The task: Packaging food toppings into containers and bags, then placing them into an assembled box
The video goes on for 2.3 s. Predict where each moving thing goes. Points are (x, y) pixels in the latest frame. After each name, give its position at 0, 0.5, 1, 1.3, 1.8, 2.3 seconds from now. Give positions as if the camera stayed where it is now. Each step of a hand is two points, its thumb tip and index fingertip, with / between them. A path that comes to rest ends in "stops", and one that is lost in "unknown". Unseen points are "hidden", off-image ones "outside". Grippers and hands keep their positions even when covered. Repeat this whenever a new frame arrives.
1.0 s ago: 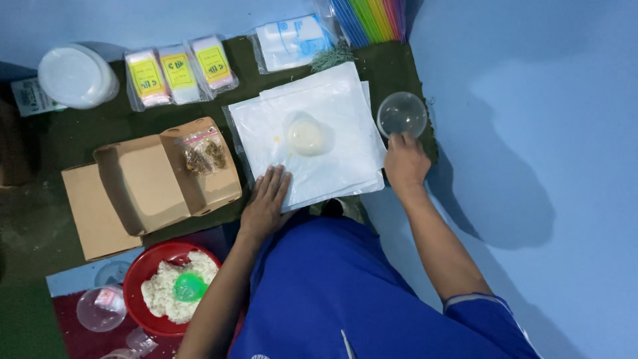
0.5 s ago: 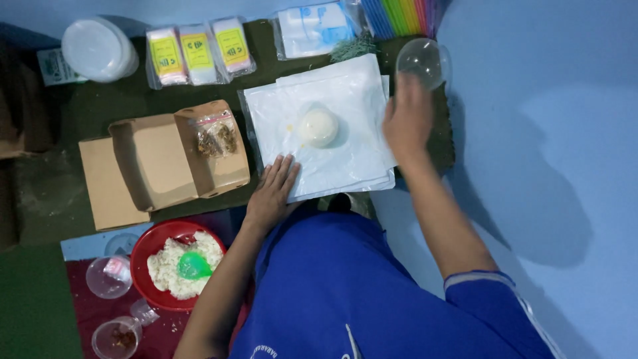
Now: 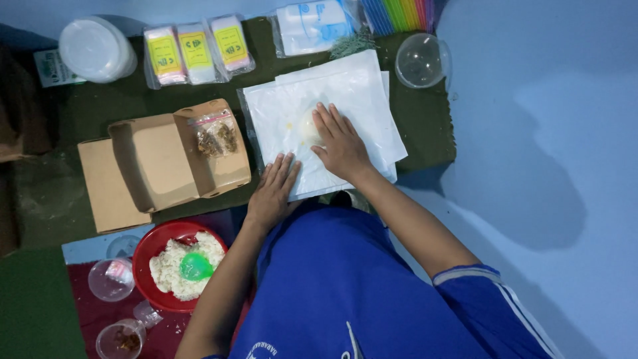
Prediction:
small clear plastic cup: (316, 127) (320, 123) (425, 121) (426, 127) (431, 121) (434, 122)
left hand: (302, 201)/(300, 163) (305, 202)/(300, 162) (306, 201)/(300, 163) (310, 203)/(300, 163) (310, 196)/(302, 170) (314, 191)/(312, 179)
right hand: (312, 148)/(312, 113) (310, 142)/(317, 99) (423, 117)/(446, 96) (456, 130)/(443, 115) (442, 120)/(424, 132) (440, 140)/(459, 143)

